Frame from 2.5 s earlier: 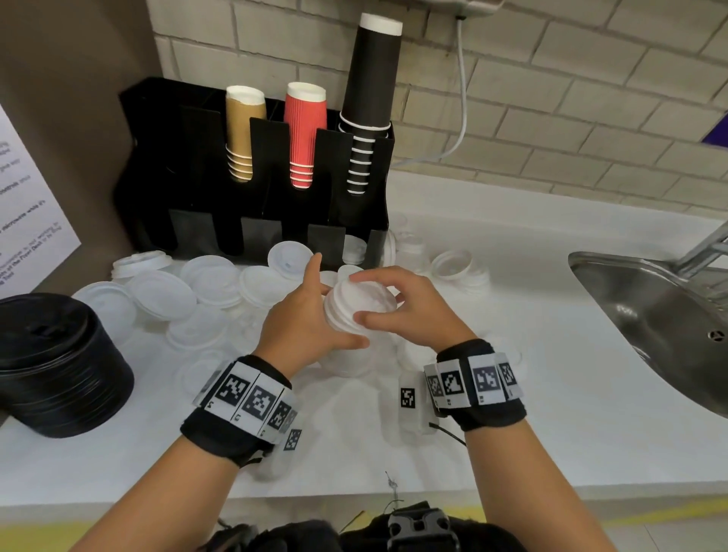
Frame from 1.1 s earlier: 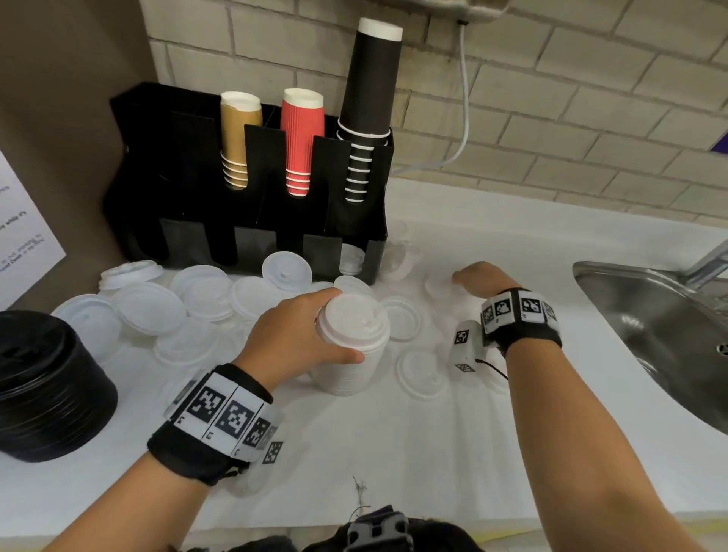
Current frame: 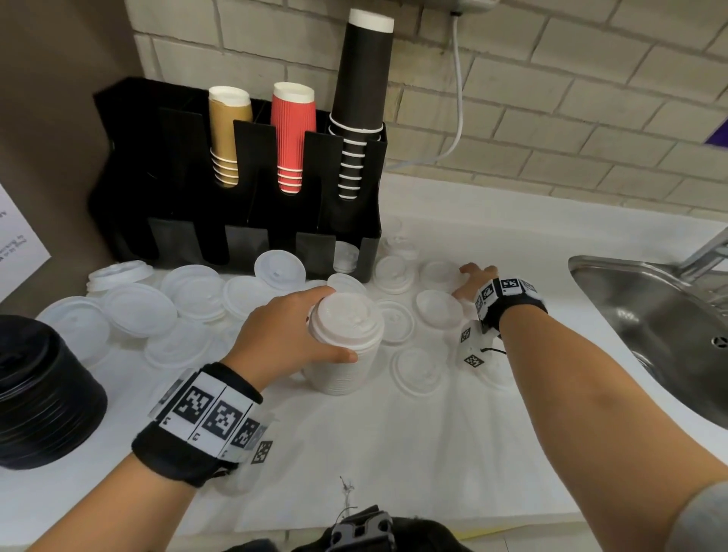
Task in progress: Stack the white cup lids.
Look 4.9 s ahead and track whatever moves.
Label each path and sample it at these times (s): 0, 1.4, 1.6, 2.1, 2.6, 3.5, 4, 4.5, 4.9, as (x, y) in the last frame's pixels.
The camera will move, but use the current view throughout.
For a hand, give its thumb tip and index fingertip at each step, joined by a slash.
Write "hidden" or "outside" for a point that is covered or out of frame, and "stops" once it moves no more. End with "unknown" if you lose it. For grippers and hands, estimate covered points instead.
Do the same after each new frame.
white cup lid: (441, 277) (344, 320) (345, 318) hidden hidden hidden hidden hidden hidden
white cup lid: (394, 273) (394, 273) (394, 273) (394, 273) (409, 272) (397, 256) (331, 317) (333, 327) (333, 325)
left hand: (360, 357)/(344, 303) (361, 351)/(299, 255) (362, 357)/(328, 274) (361, 356)/(343, 300) (364, 356)/(343, 299) (359, 354)/(342, 296) (360, 355)/(339, 290) (361, 354)/(331, 286) (360, 358)/(351, 286)
right hand: (451, 302)/(462, 273) (340, 336)/(334, 308) (338, 339)/(332, 311) (405, 261)/(416, 250) (424, 261)/(430, 272) (394, 252)/(408, 245) (366, 317)/(348, 286) (349, 336)/(340, 297) (347, 343)/(341, 300)

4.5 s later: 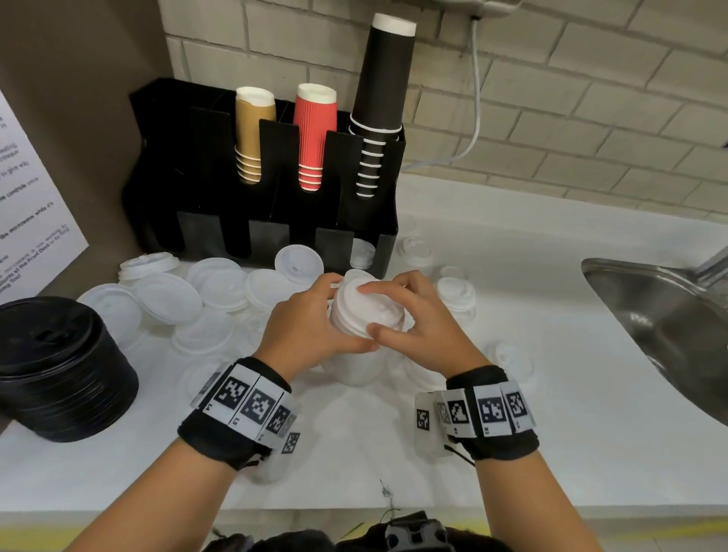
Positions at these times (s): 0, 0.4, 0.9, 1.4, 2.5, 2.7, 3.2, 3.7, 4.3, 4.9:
tall stack of white lids: (362, 338) (360, 339) (364, 330) (365, 325) (362, 330) (361, 332) (357, 337) (354, 337) (361, 333) (350, 320)
white cup lid: hidden hidden hidden hidden (417, 213) (402, 258) (362, 298) hidden hidden hidden
left hand: (380, 345)/(351, 280) (379, 348)/(371, 280) (364, 341)/(373, 284) (366, 341)/(369, 280) (361, 341)/(367, 278) (364, 340)/(367, 277) (366, 338)/(330, 255) (349, 285)/(364, 277) (350, 301)/(349, 328) (348, 279)/(350, 299)
right hand: (368, 327)/(360, 290) (366, 334)/(361, 293) (437, 205)/(432, 202) (404, 248)/(394, 230) (427, 181)/(415, 186) (394, 232)/(393, 239) (346, 308)/(350, 278) (354, 302)/(349, 279) (372, 304)/(368, 323) (370, 288)/(352, 306)

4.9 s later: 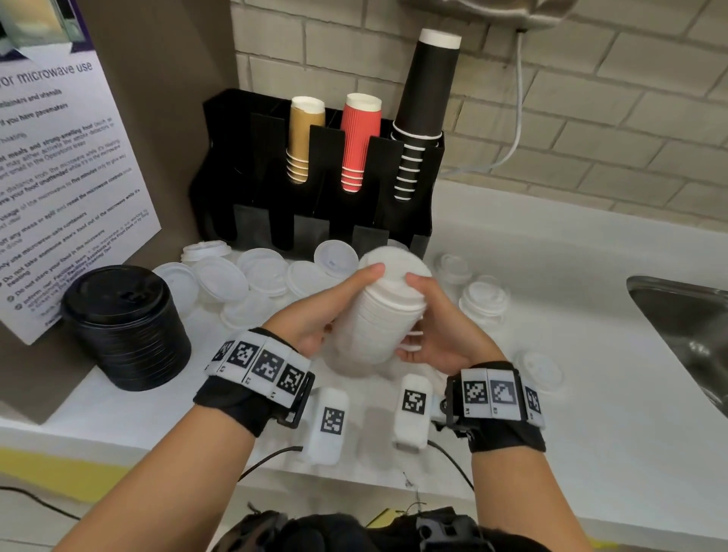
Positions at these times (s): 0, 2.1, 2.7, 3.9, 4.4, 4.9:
tall stack of white lids: (381, 307) (112, 111) (124, 95) (211, 152) (190, 254) (183, 278)
small clump of white lids: (206, 250) (206, 254) (202, 254) hidden (344, 281) (344, 281)
left hand: (381, 265)/(382, 289) (57, 52)/(166, 108) (67, 28)/(173, 101) (180, 90)/(182, 105) (191, 182)/(186, 204) (189, 212)/(179, 223)
right hand: (401, 279)/(384, 297) (196, 306)/(177, 290) (200, 288)/(199, 254) (241, 216)/(244, 160) (204, 289)/(220, 245) (201, 310)/(224, 269)

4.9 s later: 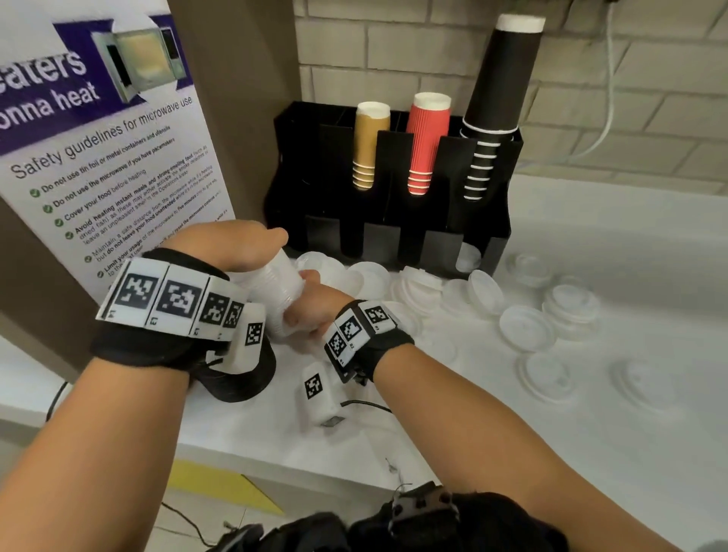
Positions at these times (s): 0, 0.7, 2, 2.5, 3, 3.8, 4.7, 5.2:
tall stack of white lids: (273, 294) (261, 294) (255, 267) stops
white cup lid: (468, 257) (468, 257) hidden hidden (474, 213) hidden hidden hidden
short stack of white lids: hidden hidden hidden hidden hidden (387, 269) (319, 246) (376, 280)
white cup lid: hidden hidden (402, 319) (402, 319) (402, 319) (402, 319) (400, 307) (384, 287)
left hand: (276, 230)/(264, 240) (268, 237)/(258, 251) (365, 221)/(387, 216) (355, 231)/(375, 225) (362, 227)/(376, 218) (402, 247)/(390, 209) (324, 225)/(334, 206) (396, 252)/(400, 255)
right hand: (286, 323)/(301, 281) (284, 324)/(291, 318) (454, 197)/(453, 199) unknown

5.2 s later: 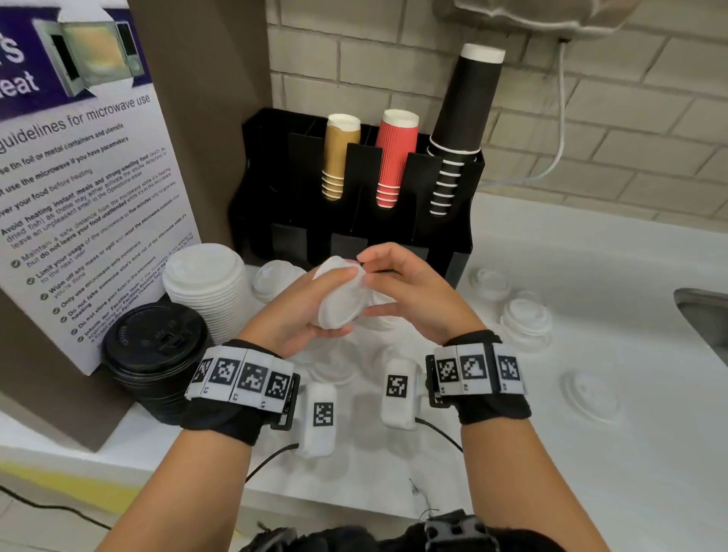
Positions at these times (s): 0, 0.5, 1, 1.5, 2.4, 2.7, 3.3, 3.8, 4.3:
short stack of white lids: (340, 293) (331, 287) (295, 247) (290, 255) (332, 280) (332, 274) (301, 222) (265, 207) (338, 284)
white cup lid: (309, 337) (306, 336) (303, 335) (306, 326) (350, 267) hidden hidden hidden hidden
white cup lid: hidden hidden hidden hidden hidden hidden (298, 419) (325, 351) (353, 283)
left hand: (360, 265)/(365, 268) (326, 238)/(364, 259) (313, 225)/(314, 213) (301, 226)/(303, 221) (329, 237)/(341, 243) (325, 232)/(342, 240) (326, 218)/(320, 195) (288, 186)/(276, 169) (341, 249)/(356, 255)
right hand: (363, 279)/(356, 262) (332, 302)/(335, 254) (293, 350)/(309, 312) (297, 333)/(301, 294) (361, 254)/(346, 244) (339, 270)/(337, 243) (303, 398)/(283, 360) (301, 380)/(288, 339) (357, 289)/(355, 252)

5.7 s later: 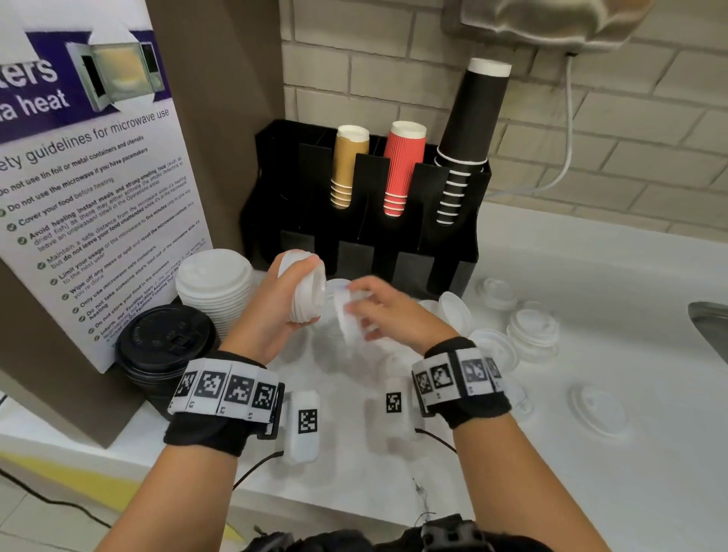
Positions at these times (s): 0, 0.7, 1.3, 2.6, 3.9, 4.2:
short stack of white lids: (304, 286) (326, 292) (296, 273) (343, 294) (355, 289) (303, 234)
white cup lid: (346, 315) (339, 291) hidden hidden hidden hidden
white cup lid: hidden hidden (326, 314) (358, 296) hidden hidden
left hand: (313, 255)/(314, 252) (330, 255)/(335, 255) (309, 248)/(298, 238) (349, 260)/(350, 257) (368, 270)/(363, 253) (330, 220)/(308, 201)
right hand: (343, 303)/(340, 289) (338, 297)/(341, 262) (326, 340)/(321, 285) (363, 292)/(358, 262) (376, 290)/(370, 259) (350, 247)/(338, 238)

